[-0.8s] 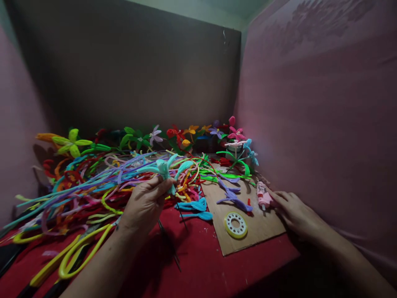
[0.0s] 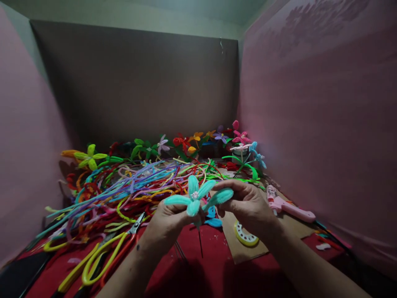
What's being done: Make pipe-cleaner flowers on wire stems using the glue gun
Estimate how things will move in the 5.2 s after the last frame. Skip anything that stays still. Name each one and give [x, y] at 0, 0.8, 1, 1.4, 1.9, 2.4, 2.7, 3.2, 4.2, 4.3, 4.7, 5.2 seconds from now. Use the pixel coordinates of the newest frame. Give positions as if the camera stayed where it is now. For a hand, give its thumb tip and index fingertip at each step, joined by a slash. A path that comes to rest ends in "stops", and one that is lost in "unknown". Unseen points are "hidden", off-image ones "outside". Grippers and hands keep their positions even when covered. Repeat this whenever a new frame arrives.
turquoise pipe-cleaner flower on wire stem: [194, 199] [183, 184] [184, 184] [184, 185] [187, 188] [194, 200] [196, 198] [199, 206] [204, 212] [202, 210] [204, 214] [206, 225]
turquoise pipe-cleaner petal: [218, 198] [231, 197] [232, 198] [228, 205] [228, 213] [238, 226] [239, 206] [228, 207] [226, 216] [224, 211] [222, 211] [227, 227]
left hand: [200, 212]/[203, 215] [194, 198]/[194, 203] [195, 198]/[192, 206] [197, 201]/[192, 205] [198, 201]/[186, 212] [200, 207]/[193, 223] [203, 212]/[203, 219] [204, 221]/[208, 228] [213, 231]/[212, 242] [211, 231]/[210, 240] [206, 235]/[209, 245] [209, 241]/[207, 256]
right hand: [219, 205]/[215, 188] [241, 193]/[240, 190] [240, 195]/[240, 192] [239, 200]/[236, 197] [237, 208]/[236, 204] [248, 219]/[246, 217] [246, 201]/[244, 198] [230, 203]/[227, 204] [231, 210]/[221, 214] [228, 210]/[227, 207] [210, 224]/[212, 220] [211, 233]/[212, 240]

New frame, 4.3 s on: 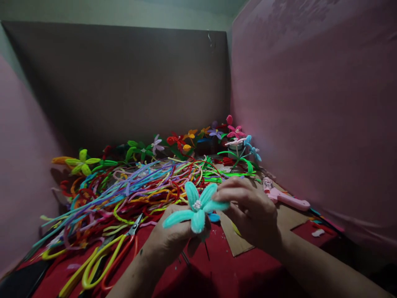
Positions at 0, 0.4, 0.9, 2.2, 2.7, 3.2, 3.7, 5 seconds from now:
turquoise pipe-cleaner flower on wire stem: [196, 207] [198, 210] [200, 221] [189, 191] [190, 194] [189, 194] [189, 193] [199, 186]
turquoise pipe-cleaner petal: [216, 206] [215, 206] [220, 222] hidden hidden hidden hidden hidden
left hand: [205, 227]/[205, 236] [201, 231]/[204, 240] [204, 237]/[203, 251] [179, 202]/[180, 192] [178, 204]/[180, 200] [187, 203]/[189, 205] [186, 202]/[185, 196] [191, 202]/[179, 180]
right hand: [220, 205]/[218, 202] [203, 221]/[205, 216] [203, 229]/[204, 236] [188, 202]/[184, 204] [193, 204]/[187, 206] [190, 202]/[183, 201] [193, 201]/[185, 198] [200, 196]/[194, 196]

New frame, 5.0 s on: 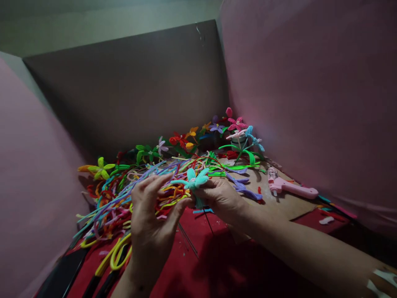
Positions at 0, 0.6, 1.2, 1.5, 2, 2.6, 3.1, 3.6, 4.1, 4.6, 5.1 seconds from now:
turquoise pipe-cleaner flower on wire stem: [194, 181] [195, 182] [198, 182] [198, 182] [196, 191] [194, 197] [195, 191] [197, 187] [196, 195] [197, 186] [201, 184]
left hand: [186, 196]/[173, 177] [193, 193]/[191, 196] [196, 191]/[196, 189] [192, 197]/[184, 189] [200, 200]/[203, 204] [196, 204]/[202, 200] [192, 202]/[200, 210] [195, 205]/[196, 193] [186, 213]/[196, 211] [182, 202]/[180, 198] [204, 194]/[209, 208]
right hand: [194, 190]/[191, 191] [195, 197]/[188, 194] [198, 193]/[193, 190] [201, 187]/[198, 189] [199, 199]/[194, 205] [197, 203]/[197, 216] [194, 200]/[192, 211] [195, 198]/[190, 204] [197, 205]/[192, 216] [196, 193]/[189, 196] [200, 195]/[197, 204]

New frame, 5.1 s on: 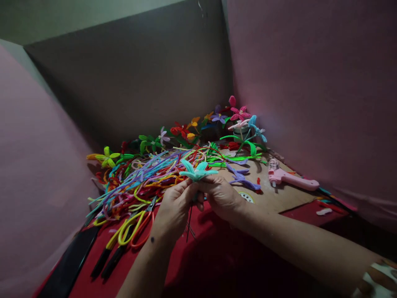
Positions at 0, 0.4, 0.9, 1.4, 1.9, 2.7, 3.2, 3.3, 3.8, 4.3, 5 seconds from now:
turquoise pipe-cleaner flower on wire stem: [197, 173] [199, 170] [180, 157] [179, 168] [170, 166] [169, 164] [170, 163] [169, 164] [182, 166] [189, 169] [192, 168]
yellow and white tape roll: [246, 197] [246, 197] [246, 197] [241, 201] [206, 180] [200, 186] [202, 187] [202, 187] [201, 184] hidden hidden
left hand: [200, 182]/[204, 195] [202, 182]/[201, 194] [189, 167]/[188, 173] [186, 175]/[187, 180] [175, 175]/[181, 179] [175, 172]/[176, 176] [176, 172]/[179, 176] [176, 172]/[179, 176] [188, 175]/[192, 179] [197, 178]/[201, 182] [193, 177]/[199, 188]
right hand: [195, 183]/[192, 192] [199, 180]/[193, 179] [219, 174]/[213, 174] [240, 209]/[228, 190] [196, 182]/[197, 168] [196, 187]/[187, 184] [190, 182]/[190, 183] [191, 180]/[190, 183] [192, 177]/[193, 179] [191, 177]/[195, 181] [192, 175]/[197, 183]

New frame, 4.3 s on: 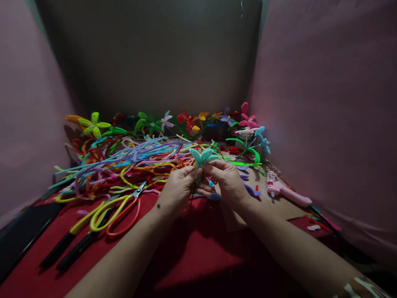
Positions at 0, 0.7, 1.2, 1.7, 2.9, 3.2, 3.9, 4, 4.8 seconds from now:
left hand: [208, 169]/[209, 175] [206, 168]/[209, 180] [200, 168]/[199, 182] [203, 170]/[202, 187] [196, 171]/[200, 172] [202, 170]/[200, 177] [203, 178]/[202, 179] [198, 179]/[199, 181] [209, 176]/[206, 180]
right hand: [203, 167]/[205, 173] [205, 165]/[206, 175] [203, 169]/[203, 174] [205, 169]/[202, 175] [200, 169]/[196, 169] [202, 170]/[201, 171] [205, 171]/[204, 170] [204, 170]/[203, 172] [206, 168]/[203, 168]

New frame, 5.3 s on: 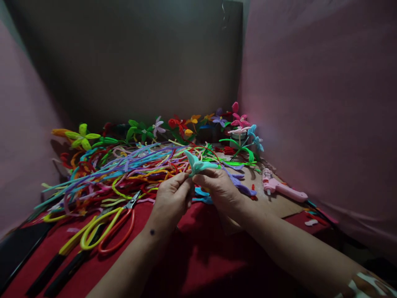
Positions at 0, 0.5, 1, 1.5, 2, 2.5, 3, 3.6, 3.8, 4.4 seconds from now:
left hand: [196, 178]/[196, 189] [196, 181]/[198, 190] [194, 184]/[192, 195] [193, 178]/[195, 187] [196, 184]/[194, 183] [196, 178]/[196, 185] [194, 183]/[194, 194] [195, 180]/[194, 188] [198, 178]/[199, 190] [192, 180]/[188, 192]
right hand: [193, 178]/[191, 175] [198, 179]/[190, 174] [197, 175]/[196, 175] [198, 177]/[197, 182] [197, 174]/[197, 174] [198, 173]/[196, 180] [196, 174]/[195, 178] [198, 175]/[195, 182] [199, 175]/[199, 182] [194, 179]/[192, 179]

